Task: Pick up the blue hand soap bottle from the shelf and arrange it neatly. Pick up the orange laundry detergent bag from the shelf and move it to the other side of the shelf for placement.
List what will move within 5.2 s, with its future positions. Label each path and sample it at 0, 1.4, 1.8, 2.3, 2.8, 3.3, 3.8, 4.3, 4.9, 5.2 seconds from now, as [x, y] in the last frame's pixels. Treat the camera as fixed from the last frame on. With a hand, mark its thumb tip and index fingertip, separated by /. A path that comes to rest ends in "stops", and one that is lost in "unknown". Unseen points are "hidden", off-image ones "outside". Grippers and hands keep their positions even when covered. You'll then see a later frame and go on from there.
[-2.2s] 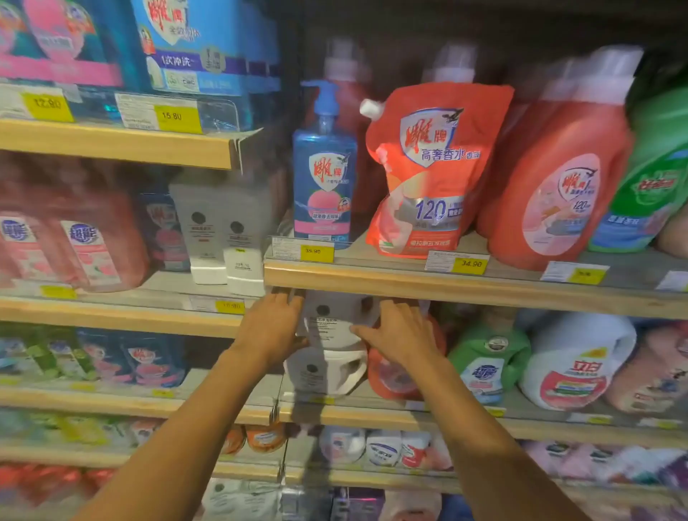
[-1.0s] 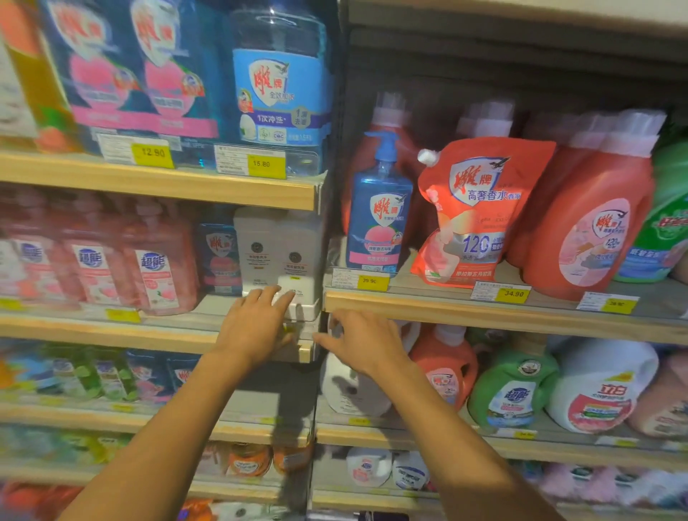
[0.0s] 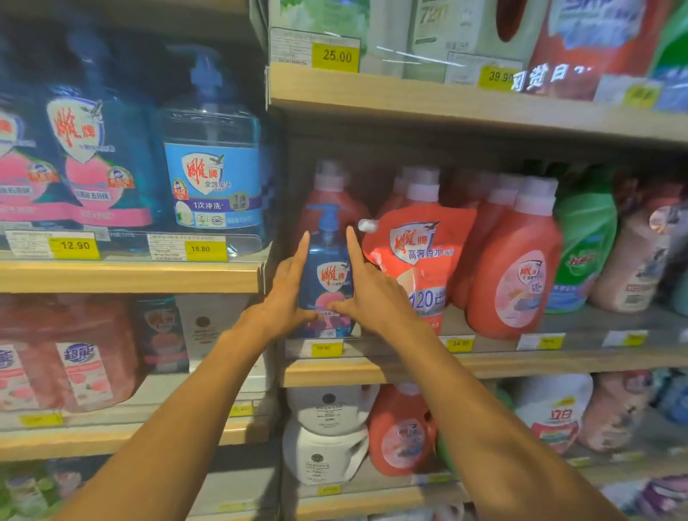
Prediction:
blue hand soap pump bottle: [327, 279] [316, 348] [116, 453] [92, 393] [120, 357] [132, 358] [148, 356] stops
left hand: [330, 316]/[301, 235] [302, 416]/[263, 298] outside [61, 454]/outside [96, 391]/[68, 321] [124, 387]/[93, 323] [132, 384]/[108, 330] [96, 393]/[90, 338] outside outside
right hand: [329, 305]/[353, 227] [293, 407]/[352, 296] outside/[38, 397] [91, 442]/[54, 365] [122, 386]/[106, 324] [130, 383]/[116, 331] [147, 377]/[153, 321] [137, 420]/[140, 365] outside/[110, 465] outside

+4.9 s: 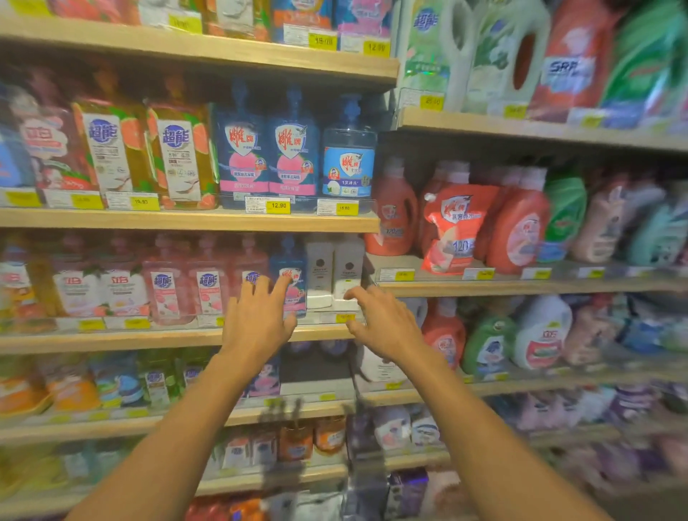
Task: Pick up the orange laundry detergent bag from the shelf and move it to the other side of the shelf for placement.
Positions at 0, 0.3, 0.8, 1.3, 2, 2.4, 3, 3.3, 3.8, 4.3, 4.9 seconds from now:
orange spouted laundry detergent bag: [455, 228] [455, 228] [455, 228] [455, 228] [455, 228] [455, 231] [452, 231] [457, 220] [486, 213] [662, 243] outside
left hand: [293, 311]/[284, 275] [353, 323]/[345, 270] [501, 324]/[495, 273] [511, 311]/[509, 263] [462, 262]/[459, 215] [452, 260]/[449, 209] [452, 258]/[455, 207] [455, 248]/[458, 196] [480, 247]/[490, 188] [646, 283]/[663, 214] outside
right hand: [349, 320]/[347, 295] [408, 336]/[403, 304] [565, 334]/[559, 302] [566, 314]/[560, 285] [492, 257]/[497, 219] [467, 251]/[480, 204] [463, 257]/[473, 211] [467, 246]/[479, 199] [496, 244]/[516, 194] [671, 285]/outside outside

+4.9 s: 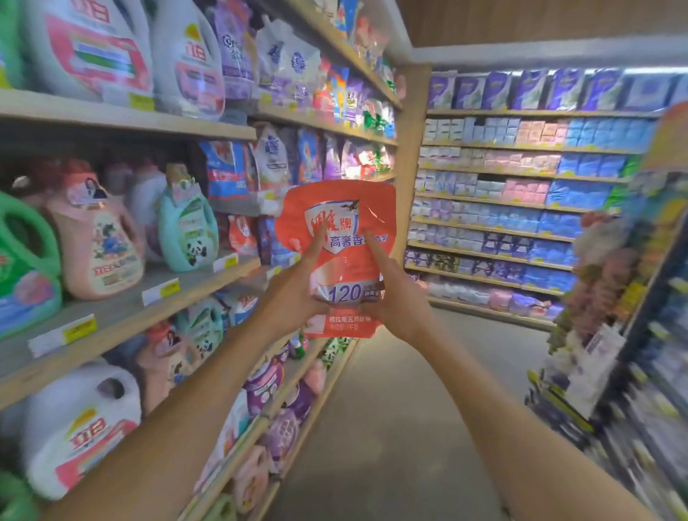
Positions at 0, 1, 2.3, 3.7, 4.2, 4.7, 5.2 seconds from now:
orange spouted laundry detergent bag: [341, 259] [393, 211] [269, 231] [231, 256] stops
left hand: [340, 306]/[326, 220] [394, 236]/[391, 190] [299, 241]/[292, 204] [266, 261]/[261, 229] [267, 262]/[259, 226] [279, 260]/[260, 232] [305, 242]/[293, 223]
right hand: [356, 303]/[369, 229] [402, 233]/[412, 193] [303, 237]/[300, 203] [270, 257]/[271, 228] [270, 259]/[270, 227] [282, 251]/[273, 229] [312, 237]/[301, 221]

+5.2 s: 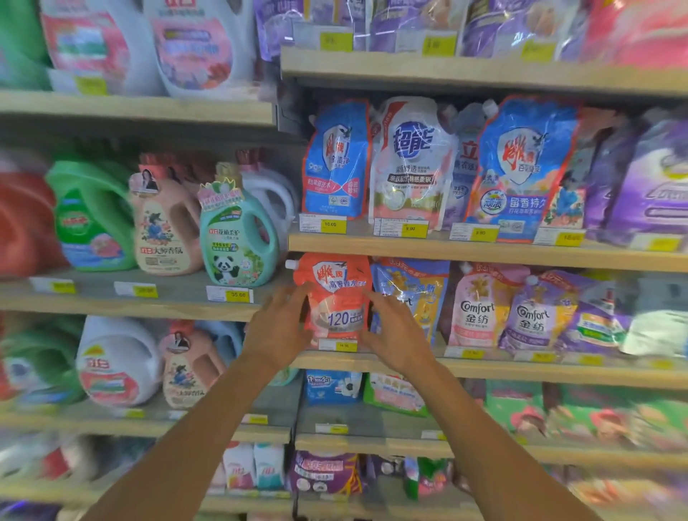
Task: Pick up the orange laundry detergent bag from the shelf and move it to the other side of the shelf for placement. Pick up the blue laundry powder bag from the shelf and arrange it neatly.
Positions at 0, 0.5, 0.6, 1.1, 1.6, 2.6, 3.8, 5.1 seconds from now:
left hand: [309, 330]/[310, 285] [259, 387]/[257, 311] [264, 395]/[261, 316] [483, 424]/[480, 330] outside outside outside outside
right hand: [359, 330]/[364, 290] [336, 396]/[350, 327] [338, 412]/[353, 334] [552, 448]/[581, 358] outside outside outside outside

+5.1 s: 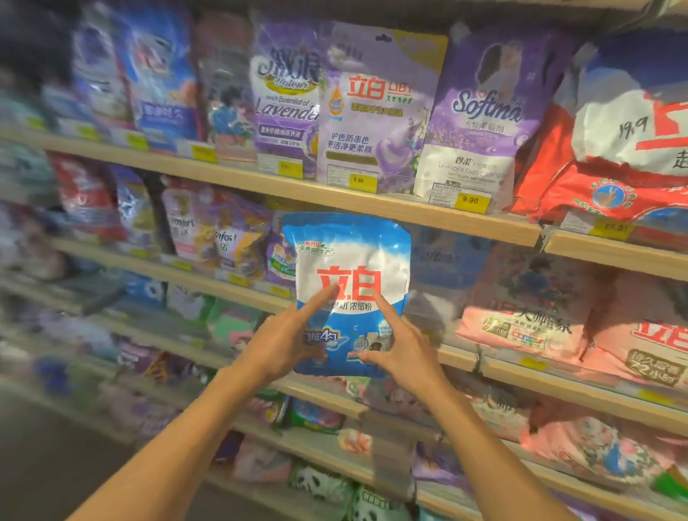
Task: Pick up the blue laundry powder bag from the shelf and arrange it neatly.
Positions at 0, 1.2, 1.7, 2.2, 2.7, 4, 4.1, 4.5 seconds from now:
blue and white laundry powder bag: [347, 294] outside outside outside [58, 264] [121, 278] [118, 279] [116, 282]
left hand: [325, 352]/[336, 284] outside outside outside [43, 295]/[28, 258] [101, 297]/[100, 263] [94, 296]/[105, 266] [19, 264]/[32, 256]
right hand: [353, 357]/[371, 288] outside outside outside [62, 300]/[56, 264] [122, 302]/[134, 276] [115, 301]/[132, 280] [47, 280]/[69, 273]

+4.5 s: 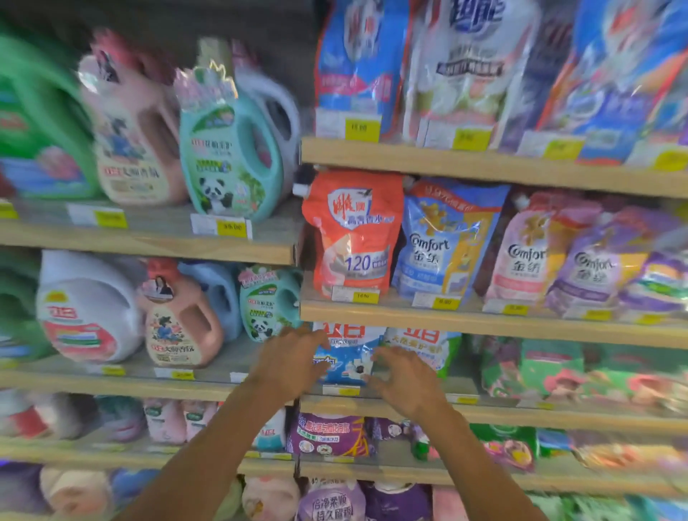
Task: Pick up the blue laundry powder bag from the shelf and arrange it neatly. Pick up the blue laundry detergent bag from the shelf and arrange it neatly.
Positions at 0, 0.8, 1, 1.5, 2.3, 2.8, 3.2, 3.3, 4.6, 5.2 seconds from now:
blue spouted detergent bag with red edging: [621, 64] [621, 64] [621, 64] [621, 64] [621, 64] [621, 64] [631, 58] [627, 59] outside outside
left hand: [328, 360]/[326, 343] [190, 404]/[188, 353] [291, 382]/[285, 330] [574, 314]/[549, 275] [551, 143]/[550, 116] [604, 110]/[614, 17] [590, 129]/[625, 25] [584, 130]/[625, 23] [624, 83]/outside [464, 58]/outside
right hand: [365, 374]/[369, 354] [453, 442]/[471, 400] [577, 443]/[566, 393] outside outside [661, 106]/outside [625, 121]/[686, 22] [620, 126]/[672, 30] [662, 89]/outside [505, 65]/outside

